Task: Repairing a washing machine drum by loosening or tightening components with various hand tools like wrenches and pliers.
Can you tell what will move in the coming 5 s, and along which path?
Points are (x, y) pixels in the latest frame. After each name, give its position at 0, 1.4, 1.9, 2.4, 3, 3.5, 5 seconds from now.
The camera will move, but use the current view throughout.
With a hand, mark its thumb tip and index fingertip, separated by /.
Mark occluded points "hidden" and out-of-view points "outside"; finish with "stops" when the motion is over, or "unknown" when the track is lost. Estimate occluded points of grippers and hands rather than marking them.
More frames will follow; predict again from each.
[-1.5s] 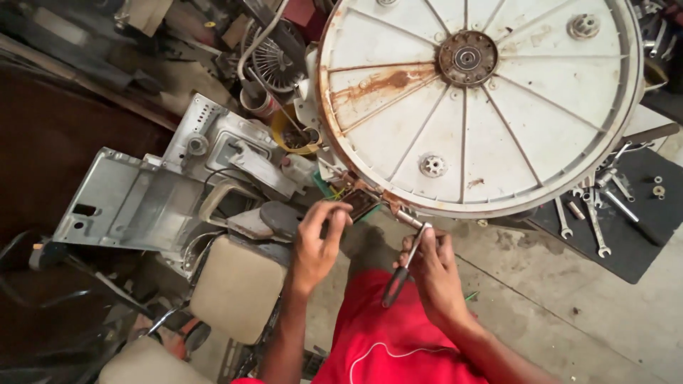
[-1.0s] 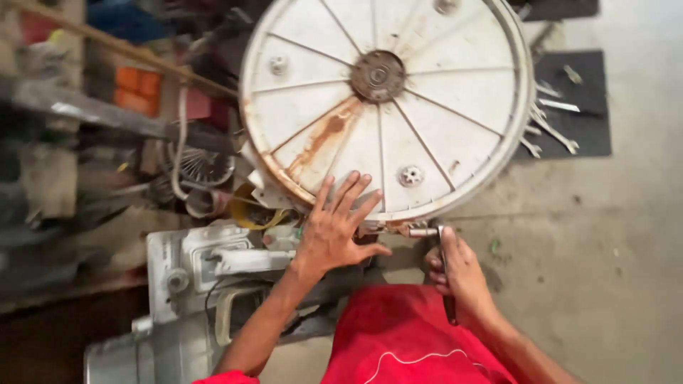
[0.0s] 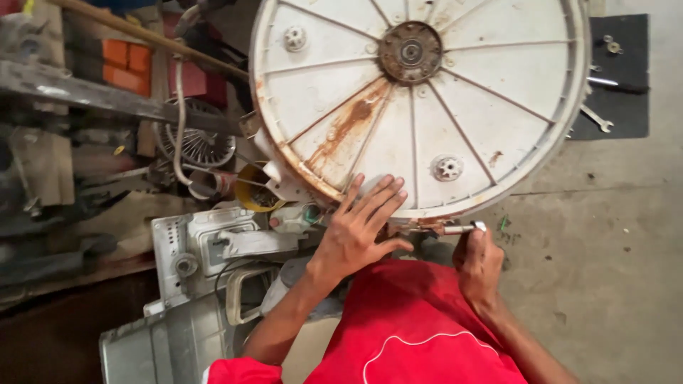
ratchet socket wrench with black and red handle: (477, 243) (480, 272) (475, 245) (478, 235) (476, 252) (475, 236) (473, 247)
left hand: (421, 244)/(410, 193) (361, 228)/(357, 224) (361, 227)/(356, 227) (359, 226)/(353, 228) (363, 229)/(356, 228) stops
right hand: (485, 232)/(464, 255) (480, 224)/(478, 256) (485, 229)/(472, 257) (489, 227)/(466, 244) (487, 233)/(477, 258) (498, 216)/(472, 253) (489, 220)/(479, 255)

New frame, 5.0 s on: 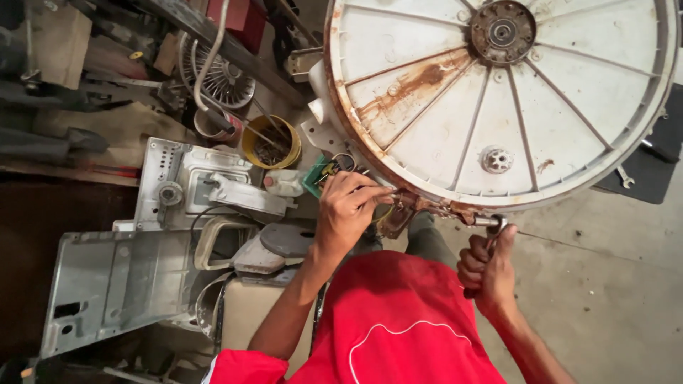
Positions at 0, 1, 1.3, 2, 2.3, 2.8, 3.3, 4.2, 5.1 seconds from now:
ratchet socket wrench with black and red handle: (487, 252) (497, 252) (498, 253) (486, 244) (488, 234) (496, 255) (486, 236) (493, 275) (484, 239)
left hand: (394, 195)/(390, 190) (424, 254)/(421, 252) (490, 297)/(468, 277) (472, 271)/(467, 247) (457, 263)/(446, 235) (481, 277)/(480, 257) (481, 255)/(476, 238) (505, 263)/(495, 305) (473, 252)/(471, 245)
right hand: (513, 228)/(488, 261) (517, 242)/(490, 230) (512, 246)/(489, 230) (500, 238)/(504, 217) (495, 237)/(504, 216) (510, 239)/(509, 227) (491, 242)/(505, 222) (506, 251)/(512, 225) (489, 246)/(500, 224)

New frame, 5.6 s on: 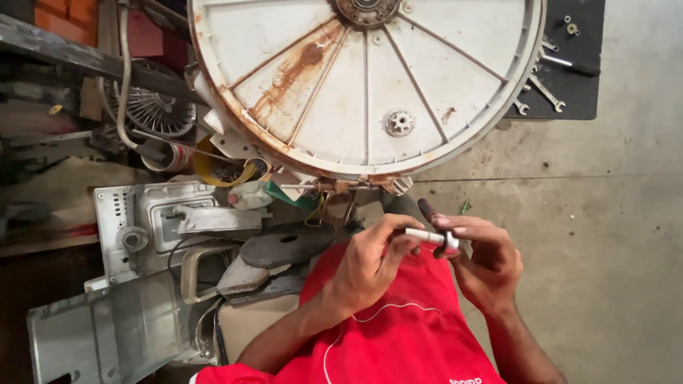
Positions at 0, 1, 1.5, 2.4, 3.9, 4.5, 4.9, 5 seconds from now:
ratchet socket wrench with black and red handle: (439, 229) (414, 280) (415, 285) (460, 262) outside outside outside outside
left hand: (411, 238)/(419, 227) (411, 228)/(385, 262) (405, 238)/(405, 243) (311, 209)/(312, 202) (514, 77)/(510, 33) (522, 63)/(514, 27) (525, 60)/(520, 20) (525, 60)/(521, 19)
right hand: (439, 249)/(454, 234) (430, 264)/(442, 245) (435, 261)/(450, 234) (461, 190)/(454, 202) (576, 48)/(591, 28) (560, 67)/(574, 46) (567, 67)/(573, 62) (559, 77)/(561, 74)

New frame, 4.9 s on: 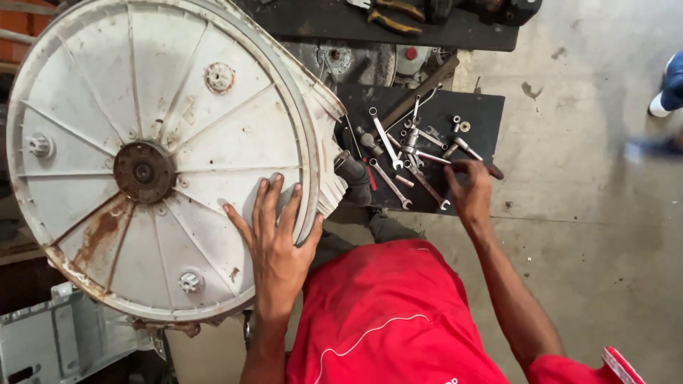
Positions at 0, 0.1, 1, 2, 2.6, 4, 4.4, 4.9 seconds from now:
long silver offset ring wrench: (409, 111) (409, 111) (409, 111) (409, 111) (415, 104) (293, 316) outside outside
left hand: (319, 217)/(301, 189) (319, 217)/(301, 189) (319, 217)/(302, 190) (321, 221)/(303, 192) (321, 217)/(301, 190) (290, 233)/(275, 223) (226, 304)/(221, 267) (158, 376)/(173, 356)
right hand: (446, 170)/(452, 164) (438, 177)/(442, 173) (415, 137)/(424, 131) (437, 112)/(436, 107) (441, 88)/(448, 84) (459, 156)/(460, 137) (390, 232)/(384, 211) (234, 368)/(234, 359)

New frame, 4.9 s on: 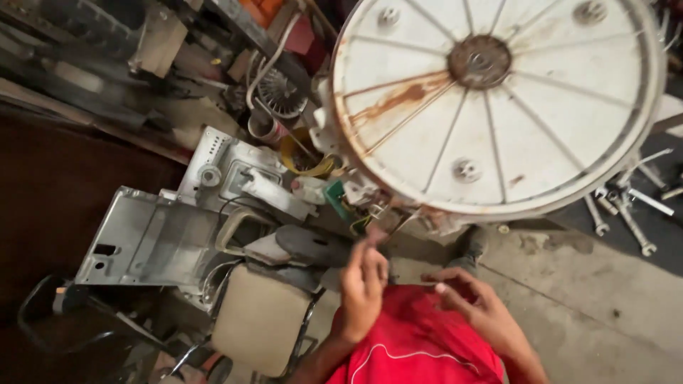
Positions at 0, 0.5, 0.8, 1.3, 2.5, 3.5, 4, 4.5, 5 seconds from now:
ratchet socket wrench with black and red handle: outside outside outside outside outside hidden hidden (656, 237) (455, 274)
long silver offset ring wrench: (400, 283) (318, 202) (331, 208) (336, 212) (343, 203) (348, 211) (344, 208) (330, 202) (332, 211)
left hand: (372, 254)/(385, 245) (319, 215)/(324, 198) (340, 223)/(347, 205) (339, 229)/(347, 204) (326, 224)/(345, 207) (345, 233)/(344, 212) (342, 238)/(341, 208) (327, 224)/(348, 208) (336, 219)/(356, 208)
right hand: (438, 286)/(427, 282) (448, 282)/(439, 278) (449, 276)/(441, 274) (454, 262)/(447, 259) (475, 257)/(472, 255) unknown

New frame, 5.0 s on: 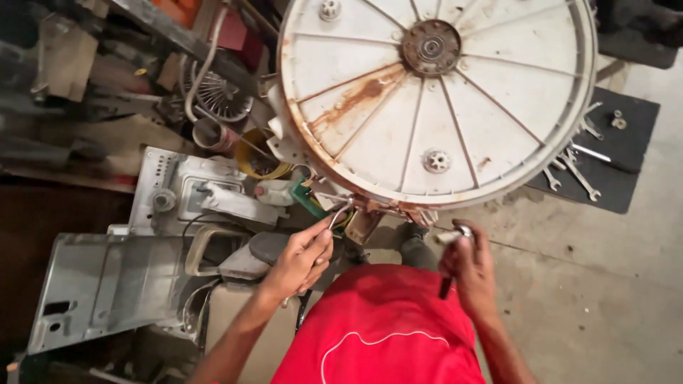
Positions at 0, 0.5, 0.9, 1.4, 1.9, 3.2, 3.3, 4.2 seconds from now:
ratchet socket wrench with black and red handle: (454, 259) (448, 237) (444, 229) (441, 239) (437, 240) (433, 238) (434, 246) (429, 243)
long silver offset ring wrench: (327, 227) (333, 222) (335, 215) stops
right hand: (462, 240)/(456, 226) (454, 222)/(451, 215) (441, 227)/(445, 218) (442, 221)/(427, 235) (444, 219)/(419, 236) (442, 223)/(423, 256) (441, 226)/(423, 246) (444, 212)/(448, 246)

